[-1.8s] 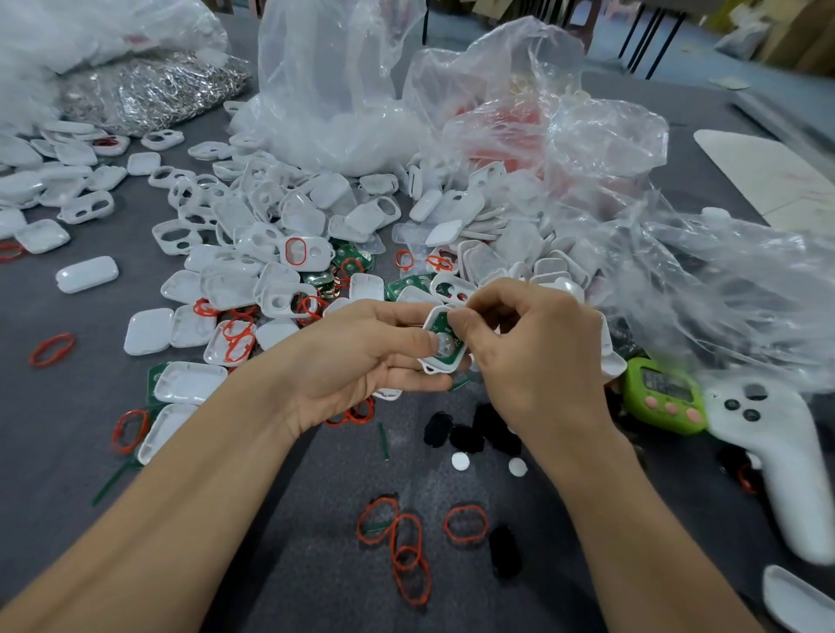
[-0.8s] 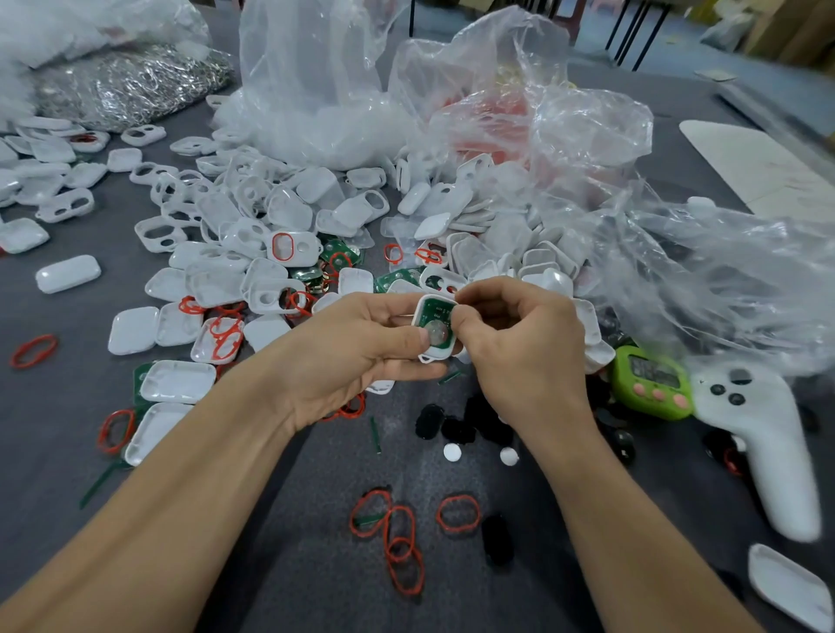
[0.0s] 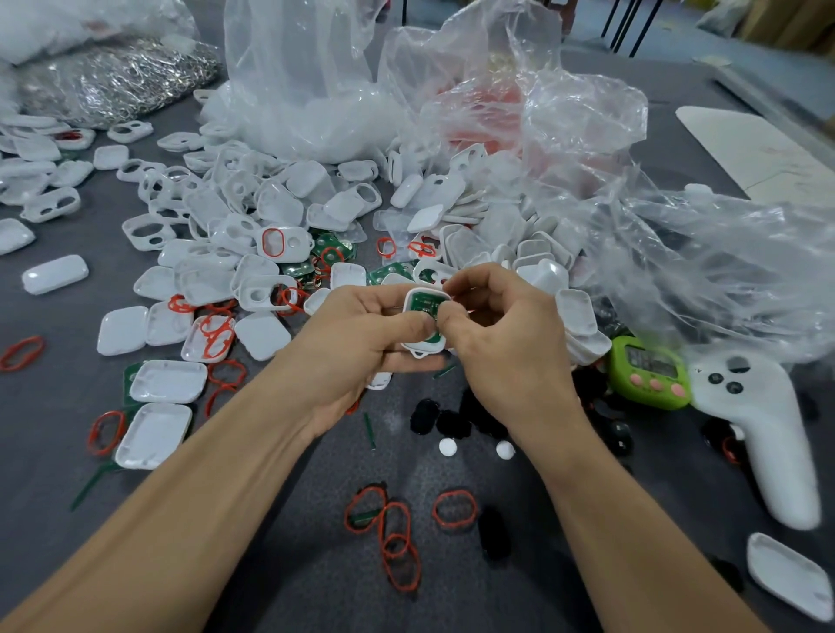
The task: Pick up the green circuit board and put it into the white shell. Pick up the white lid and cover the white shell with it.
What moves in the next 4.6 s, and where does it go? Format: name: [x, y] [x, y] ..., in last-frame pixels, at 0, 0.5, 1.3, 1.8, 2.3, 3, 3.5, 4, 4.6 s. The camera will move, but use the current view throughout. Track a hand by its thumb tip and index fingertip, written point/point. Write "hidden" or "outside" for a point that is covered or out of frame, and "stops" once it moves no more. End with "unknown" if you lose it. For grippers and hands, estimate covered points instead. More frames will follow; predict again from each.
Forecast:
green circuit board: [425, 313] [428, 315] [423, 307] [414, 302] [400, 300] [394, 296] [402, 301] stops
white plastic shell: [424, 322] [429, 325] [420, 317] [414, 306] [399, 303] [394, 299] [402, 305] stops
white plastic lid: [502, 390] [502, 390] [502, 390] [502, 390] [502, 390] [498, 385] [477, 310] [473, 315] [450, 294]
left hand: [432, 328]/[453, 307] [433, 331]/[457, 307] [417, 314]/[449, 303] [405, 303]/[435, 293] [401, 300]/[419, 287] [397, 292]/[414, 289] [406, 297]/[422, 291] [411, 299]/[430, 294] [401, 301]/[417, 289]
right hand: [442, 304]/[440, 295] [435, 312]/[431, 292] [421, 323]/[413, 286] [478, 299]/[472, 270] [541, 292]/[525, 278] [501, 406]/[483, 363] [493, 313]/[483, 275] [472, 307]/[467, 289] [464, 291]/[463, 290]

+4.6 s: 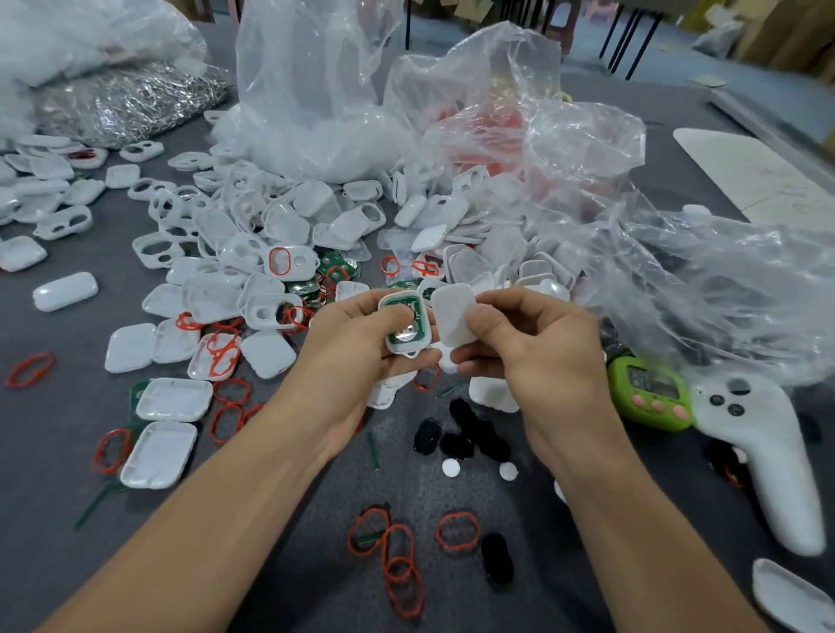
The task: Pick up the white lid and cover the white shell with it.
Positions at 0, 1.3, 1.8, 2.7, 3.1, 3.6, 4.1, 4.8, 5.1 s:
white plastic shell: [404, 324] [424, 331] [435, 330] [443, 326] [445, 335] stops
white plastic lid: [454, 315] [424, 326] [435, 325] [452, 327] [454, 335] [456, 333] [454, 336] [449, 340] [447, 333]
left hand: [405, 320]/[421, 308] [427, 321]/[450, 300] [442, 354]/[469, 302] [444, 356]/[453, 299] [446, 363]/[452, 303] [447, 355]/[451, 303] [448, 363]/[455, 307] [433, 332]/[452, 313] [440, 339]/[449, 306]
right hand: [468, 312]/[467, 311] [447, 310]/[440, 323] [449, 307]/[450, 316] [451, 352]/[452, 295] [460, 352]/[454, 300] [460, 352]/[456, 306] [457, 353]/[452, 302] [452, 359]/[449, 321] [450, 347]/[452, 305]

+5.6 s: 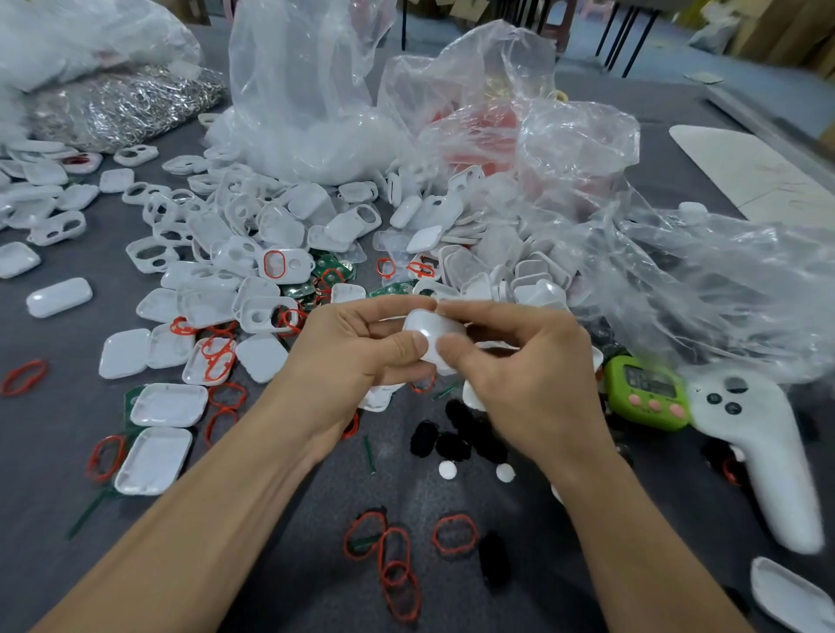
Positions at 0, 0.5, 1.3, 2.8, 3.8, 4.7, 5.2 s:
white plastic shell: [433, 342] [440, 336] [433, 331] [438, 325] [434, 341] [432, 346] [420, 349]
left hand: [428, 341]/[437, 308] [433, 328]/[443, 300] [426, 334]/[450, 306] [423, 297]/[430, 301] [430, 324]/[445, 310] [446, 333]/[455, 311] [437, 333]/[456, 312]
right hand: [442, 337]/[441, 300] [453, 329]/[447, 305] [440, 357]/[438, 325] [446, 316]/[422, 305] [432, 367]/[413, 329] [432, 371]/[411, 329] [430, 366]/[399, 336]

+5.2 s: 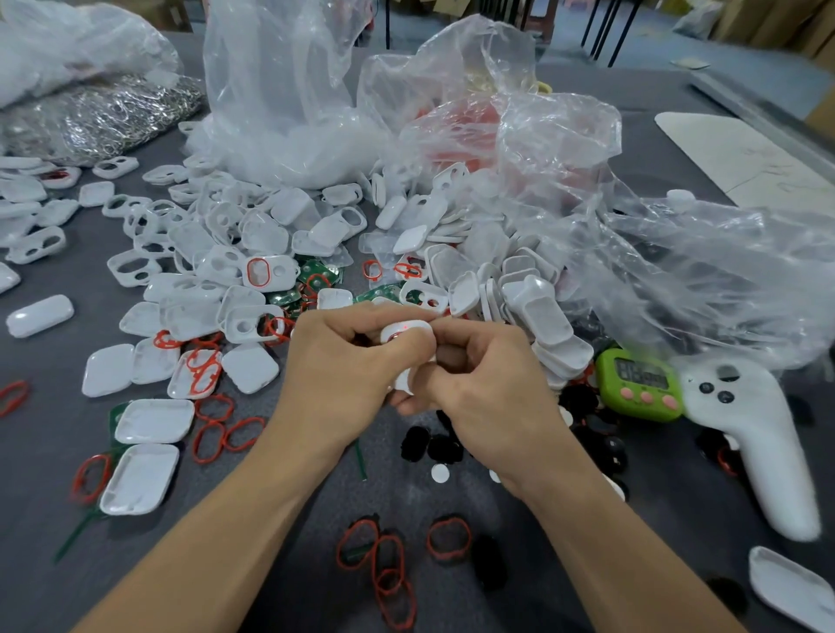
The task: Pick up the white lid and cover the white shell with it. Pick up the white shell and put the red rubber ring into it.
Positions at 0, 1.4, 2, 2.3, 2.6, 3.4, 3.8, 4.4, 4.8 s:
white plastic shell: [407, 352] [423, 350] [427, 345] [422, 337] [422, 341] [590, 456] [590, 439] stops
white plastic shell: [424, 296] [424, 296] [424, 296] [424, 296] [424, 296] [424, 296] [424, 296] [424, 296] [393, 286]
left hand: [424, 336]/[441, 314] [427, 332]/[436, 310] [429, 321]/[431, 310] [420, 312]/[414, 289] [425, 340]/[434, 299] [481, 367]/[489, 336] [403, 344]/[398, 300] [364, 323]/[383, 292] [334, 314]/[356, 299]
right hand: [418, 369]/[385, 340] [431, 375]/[397, 340] [431, 363]/[407, 349] [428, 365]/[404, 347] [444, 376]/[413, 313] [603, 473]/[568, 443] [602, 383]/[562, 356] [456, 295]/[435, 256] [407, 277]/[395, 274]

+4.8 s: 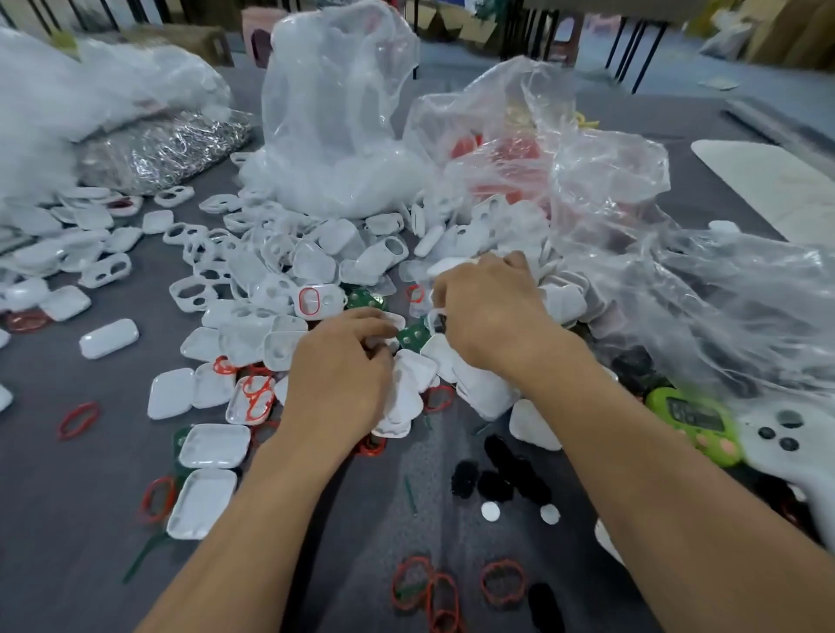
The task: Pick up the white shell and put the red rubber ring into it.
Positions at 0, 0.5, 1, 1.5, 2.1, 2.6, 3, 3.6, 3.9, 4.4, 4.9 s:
white plastic shell: [437, 317] [441, 330] [395, 316] [460, 360] [469, 379] [458, 376] [455, 392] [452, 398] [450, 403] [456, 419] [459, 400]
red rubber ring: [437, 397] [437, 397] [440, 400] [495, 357] [478, 365] [458, 359] [458, 374] [456, 381] [452, 384] [462, 403] [458, 383]
left hand: [379, 344]/[401, 329] [439, 328]/[453, 300] [400, 320]/[399, 302] [463, 362]/[459, 337] [476, 383]/[462, 361] [464, 374]/[462, 359] [453, 389]/[464, 373] [454, 403]/[483, 368] [452, 412]/[483, 378] [452, 434]/[490, 400] [455, 419]/[482, 375]
right hand: [451, 309]/[437, 304] [437, 302]/[441, 317] [451, 403]/[438, 405] [497, 340]/[493, 329] [485, 353]/[475, 350] [482, 364]/[465, 357] [480, 384]/[462, 375] [474, 390]/[468, 383] [472, 392]/[465, 386] [475, 419]/[476, 401] [465, 400]/[497, 366]

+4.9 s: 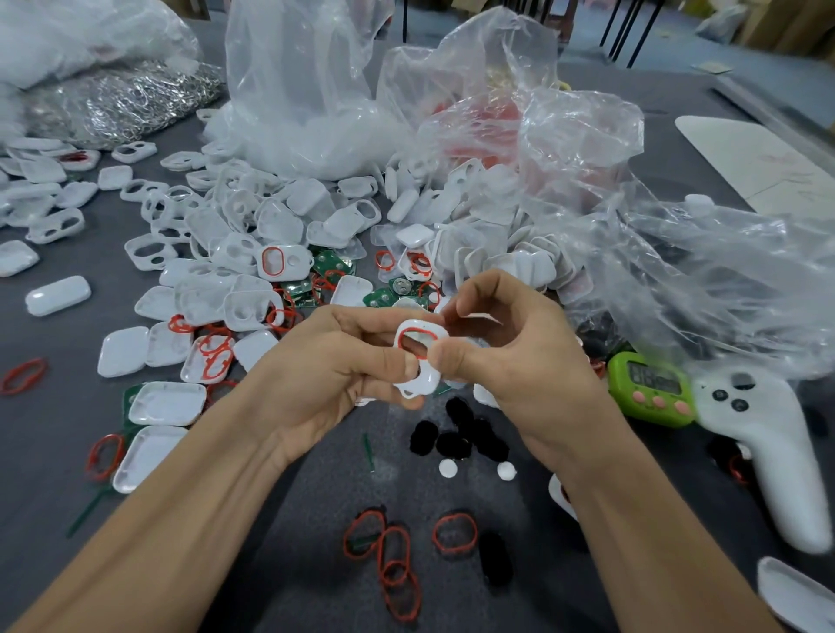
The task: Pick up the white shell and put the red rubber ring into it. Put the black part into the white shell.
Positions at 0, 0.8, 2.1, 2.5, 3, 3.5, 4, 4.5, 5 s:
white plastic shell: [419, 356] [427, 334] [437, 309] [341, 276] [312, 275] [314, 279] [375, 299] [388, 316] [383, 311]
red rubber ring: [419, 341] [430, 324] [439, 294] [342, 261] [311, 260] [314, 265] [377, 285] [391, 304] [385, 295]
black oval part: [459, 412] [459, 412] [459, 412] [459, 412] [459, 412] [459, 412] [453, 414] [442, 385] [483, 293]
left hand: [414, 375]/[444, 333] [427, 341]/[448, 295] [425, 309]/[415, 265] [348, 280]/[358, 276] [330, 284]/[333, 276] [326, 291]/[335, 272] [381, 297]/[397, 292] [391, 321]/[416, 314] [391, 320]/[409, 306]
right hand: [425, 356]/[458, 322] [438, 343]/[448, 321] [442, 309]/[421, 292] [471, 318]/[464, 322] [501, 312]/[490, 302] [418, 285]/[386, 275] [448, 421]/[437, 408] [452, 373]/[451, 375] [464, 322]/[456, 308]

